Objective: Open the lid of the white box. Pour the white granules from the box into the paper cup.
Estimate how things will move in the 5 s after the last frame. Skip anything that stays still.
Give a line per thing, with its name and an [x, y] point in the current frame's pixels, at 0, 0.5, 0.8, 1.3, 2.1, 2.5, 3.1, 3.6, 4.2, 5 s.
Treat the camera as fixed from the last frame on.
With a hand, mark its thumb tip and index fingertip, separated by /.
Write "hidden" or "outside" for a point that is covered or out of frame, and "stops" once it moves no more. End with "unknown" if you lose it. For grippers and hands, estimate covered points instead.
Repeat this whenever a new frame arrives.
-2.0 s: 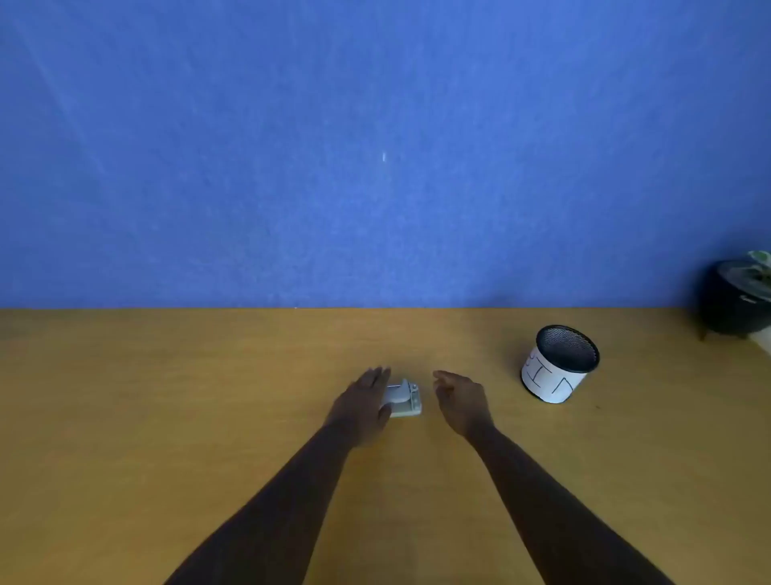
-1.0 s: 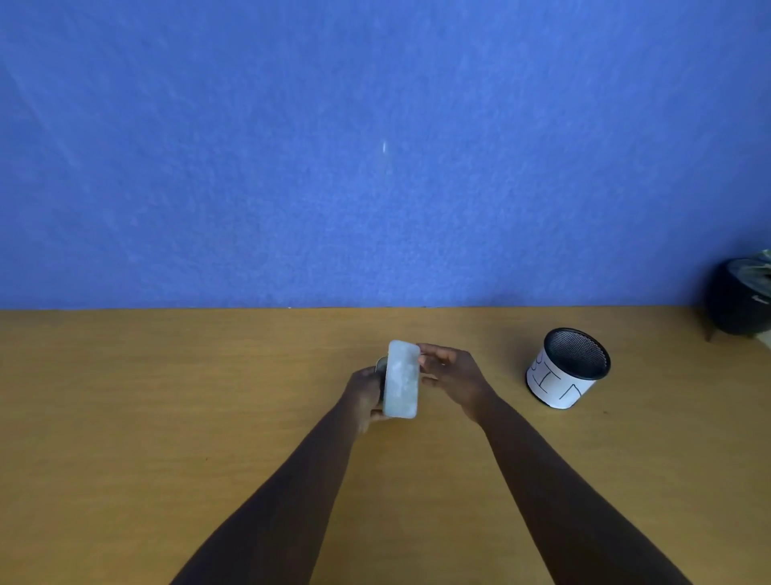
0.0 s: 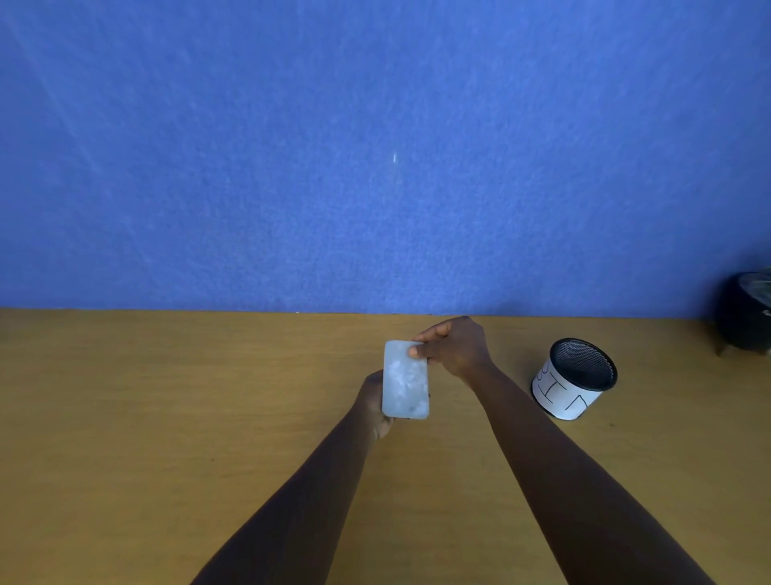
white box (hole punch body): [405, 381] [407, 381] [411, 389] [411, 387] [357, 357] [353, 353] [362, 353] [428, 348] [581, 339] [606, 353]
translucent plastic lid: [406, 379] [408, 380] [413, 388] [413, 385] [447, 369] [414, 373] [420, 411] [428, 410] stops
left hand: [398, 373]/[415, 376] [399, 375]/[415, 378] [406, 380]/[422, 383] [403, 381]/[420, 383] [348, 360]/[362, 359] [342, 358]/[355, 354] [351, 356]/[364, 353] [422, 347]/[437, 343] [533, 353]/[548, 356] [551, 404]/[565, 360]
right hand: [410, 354]/[417, 343] [399, 343]/[398, 335] [396, 349]/[395, 343] [394, 347]/[394, 339] [442, 343]/[439, 332] [444, 387]/[441, 381] [453, 409]/[440, 411] [420, 360]/[445, 334] [568, 361]/[583, 342] [610, 376]/[611, 342]

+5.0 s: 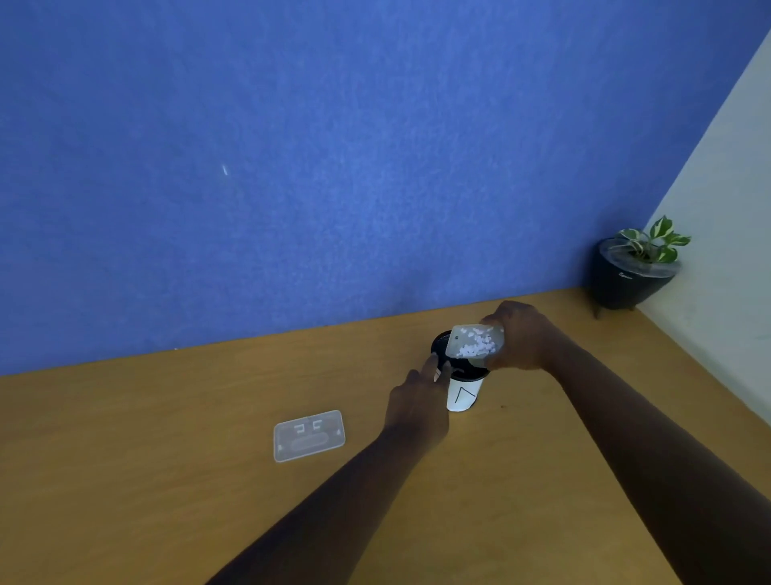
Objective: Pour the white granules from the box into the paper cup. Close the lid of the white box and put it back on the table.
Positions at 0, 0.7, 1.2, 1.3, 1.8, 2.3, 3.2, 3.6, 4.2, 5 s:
white box (hole punch body): [475, 343] [464, 349] [465, 353] [469, 349] [465, 350] [464, 345] [491, 337] [486, 342] [457, 332] [296, 381]
left hand: [434, 403]/[445, 354] [433, 407]/[446, 354] [431, 406]/[446, 354] [431, 408]/[446, 354] [431, 406]/[446, 353] [433, 409]/[447, 355] [430, 409]/[447, 354] [429, 410]/[447, 355] [407, 368]/[404, 343] [261, 362]/[299, 371]
right hand: [481, 365]/[483, 329] [477, 362]/[462, 326] [480, 357]/[454, 326] [484, 359]/[458, 321] [507, 371]/[470, 332] [494, 360]/[468, 326] [500, 365]/[506, 316] [509, 367]/[499, 323] [468, 360]/[478, 304] [310, 403]/[309, 347]

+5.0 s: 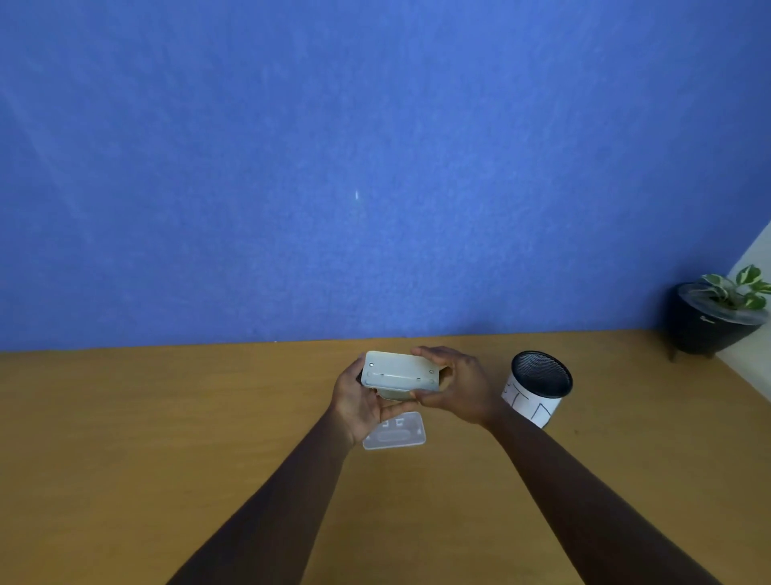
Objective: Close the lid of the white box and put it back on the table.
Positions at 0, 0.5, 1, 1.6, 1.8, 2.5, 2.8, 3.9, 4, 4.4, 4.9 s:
white box (hole punch body): [400, 374] [360, 384] [356, 381] [353, 382] [358, 382] [370, 383] [373, 382] [379, 377] [375, 372] [374, 373] [393, 395]
translucent plastic lid: [395, 431] [395, 431] [386, 430] [415, 375] [416, 349] [371, 380] [373, 381] [378, 375] [374, 371] [373, 371] [393, 394]
left hand: [372, 354]/[402, 366] [330, 365]/[351, 371] [324, 365]/[341, 368] [321, 365]/[339, 370] [327, 363]/[346, 367] [335, 351]/[368, 367] [363, 362]/[375, 366] [361, 357]/[363, 360] [358, 354]/[359, 356] [359, 354]/[359, 359] [385, 370]/[387, 371]
right hand: [413, 394]/[412, 346] [409, 390]/[408, 376] [394, 445]/[384, 416] [440, 371]/[427, 347] [406, 352]/[422, 337] [361, 403]/[367, 359] [364, 401]/[366, 356] [396, 366]/[401, 370] [394, 375]/[403, 385] [392, 377]/[404, 380] [391, 381]/[394, 377]

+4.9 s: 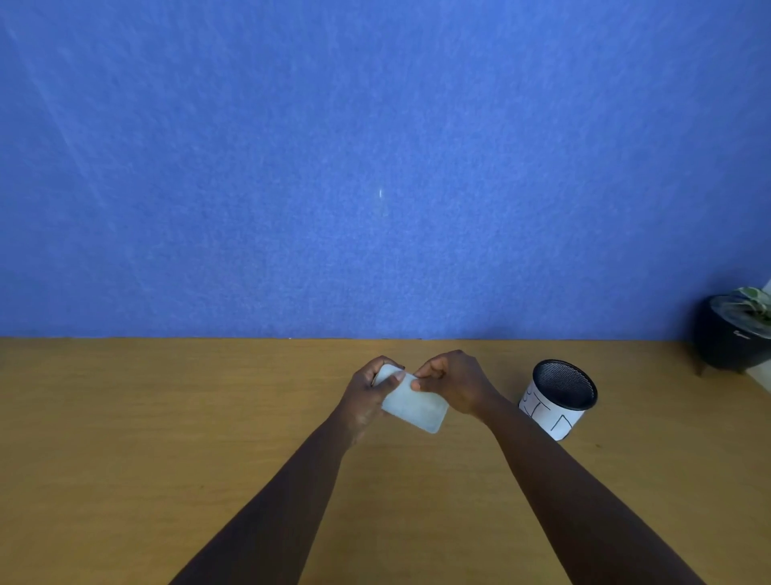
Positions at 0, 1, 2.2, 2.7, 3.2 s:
white box (hole punch body): [412, 399] [413, 374] [408, 382] [384, 407] [379, 415]
translucent plastic lid: [412, 399] [413, 374] hidden hidden hidden
left hand: [404, 373]/[406, 375] [413, 384]/[409, 388] [362, 389]/[361, 379] [352, 406]/[357, 409] [349, 416]/[361, 418]
right hand: [410, 385]/[412, 380] [423, 368]/[422, 373] [437, 379]/[425, 372] [413, 399]/[405, 396] [412, 406]/[409, 402]

